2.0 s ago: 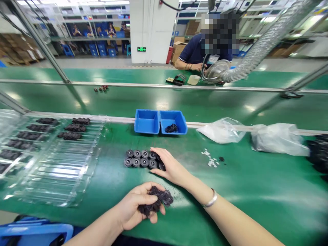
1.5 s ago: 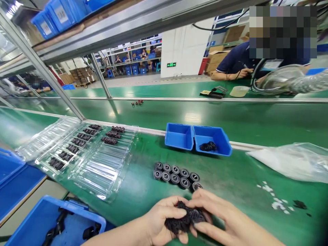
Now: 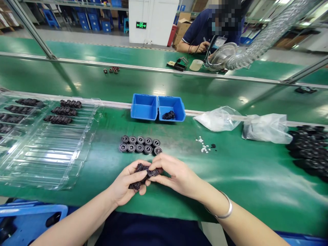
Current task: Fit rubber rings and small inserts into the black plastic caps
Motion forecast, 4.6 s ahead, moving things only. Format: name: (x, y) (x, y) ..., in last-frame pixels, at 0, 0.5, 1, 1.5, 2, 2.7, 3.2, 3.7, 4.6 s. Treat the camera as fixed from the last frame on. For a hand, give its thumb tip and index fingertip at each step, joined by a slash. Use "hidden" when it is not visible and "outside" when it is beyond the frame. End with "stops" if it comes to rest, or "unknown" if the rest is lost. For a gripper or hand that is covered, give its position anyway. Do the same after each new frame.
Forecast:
bunch of small black inserts: (144, 176) (140, 176) (140, 177) (140, 175) (139, 175) (138, 174) (140, 176) (137, 173) (137, 173)
left hand: (147, 174)/(151, 167) (144, 172)/(147, 166) (144, 173)/(149, 166) (143, 171)/(148, 165) (143, 170)/(148, 164) (141, 169)/(143, 164) (144, 172)/(145, 170) (141, 166)/(142, 164) (140, 165)/(142, 163)
right hand: (153, 181)/(150, 171) (162, 164)/(159, 159) (166, 143)/(166, 137) (159, 144)/(154, 140) (164, 152)/(161, 136) (151, 175)/(145, 160) (153, 178)/(150, 170) (152, 141)/(148, 138) (151, 146)/(149, 136)

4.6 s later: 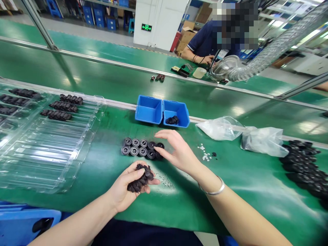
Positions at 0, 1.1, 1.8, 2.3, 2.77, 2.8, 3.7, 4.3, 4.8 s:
bunch of small black inserts: (140, 178) (141, 179) (142, 179) (141, 181) (142, 180) (142, 180) (150, 187) (145, 187) (143, 180)
left hand: (145, 170)/(146, 168) (148, 175)/(151, 171) (147, 174)/(151, 168) (147, 176)/(151, 171) (149, 178)/(152, 171) (149, 178)/(152, 171) (157, 191)/(157, 175) (152, 184)/(157, 177) (150, 183)/(156, 172)
right hand: (157, 151)/(156, 140) (155, 156)/(148, 152) (155, 171)/(152, 154) (160, 171)/(160, 166) (146, 144)/(141, 142) (146, 144)/(141, 142) (158, 198)/(142, 183) (151, 154)/(145, 151) (146, 154)/(139, 150)

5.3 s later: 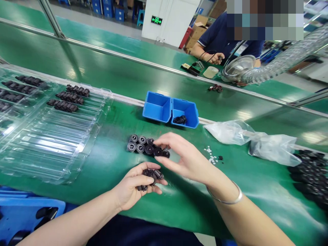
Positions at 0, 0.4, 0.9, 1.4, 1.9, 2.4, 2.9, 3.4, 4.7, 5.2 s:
left hand: (154, 180)/(160, 169) (155, 181)/(159, 171) (157, 180)/(160, 173) (156, 182)/(161, 173) (154, 175)/(157, 167) (158, 180)/(154, 171) (159, 176)/(155, 169) (157, 176)/(154, 168) (155, 173)/(156, 167) (155, 174)/(158, 165)
right hand: (157, 161)/(152, 146) (155, 189)/(149, 169) (149, 142)/(142, 139) (144, 141)/(138, 138) (148, 146)/(144, 135) (155, 178)/(149, 171) (148, 150)/(143, 148) (144, 150)/(137, 146) (154, 189)/(148, 172) (154, 139)/(146, 137)

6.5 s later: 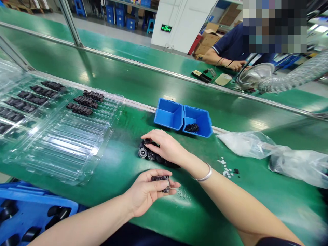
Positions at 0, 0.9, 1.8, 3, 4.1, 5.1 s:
bunch of small black inserts: (161, 182) (166, 177) (162, 183) (163, 193) hidden hidden
batch of ten round black caps: (156, 153) (156, 153) (156, 153) (156, 153) (158, 152) (324, 226)
left hand: (169, 182)/(170, 174) (165, 176)/(169, 169) (169, 181)/(171, 175) (172, 200)/(178, 184) (157, 167)/(170, 144) outside
right hand: (147, 145)/(142, 140) (165, 183)/(160, 174) (145, 154)/(138, 151) (173, 151)/(168, 141) (170, 175)/(173, 146) outside

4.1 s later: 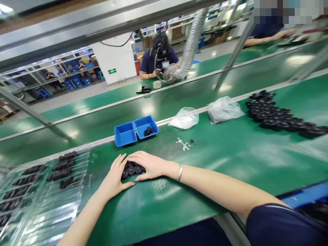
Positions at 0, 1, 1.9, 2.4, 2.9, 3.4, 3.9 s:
batch of ten round black caps: (133, 169) (272, 142) (293, 136) (296, 135) (294, 135) stops
large cluster of black caps: (274, 116) (274, 116) (274, 116) (274, 116) (274, 116) (274, 122) (301, 112)
left hand: (132, 182)/(129, 159) (266, 152)/(266, 134) (288, 144)/(291, 126) (289, 144)/(291, 127) (288, 144)/(290, 127) (286, 143)/(287, 127) (288, 143)/(285, 125)
right hand: (136, 182)/(126, 160) (272, 146)/(269, 131) (301, 119)/(293, 111) (315, 116)/(305, 110) (277, 99)/(270, 93) (275, 108)/(264, 106) (305, 94)/(294, 92)

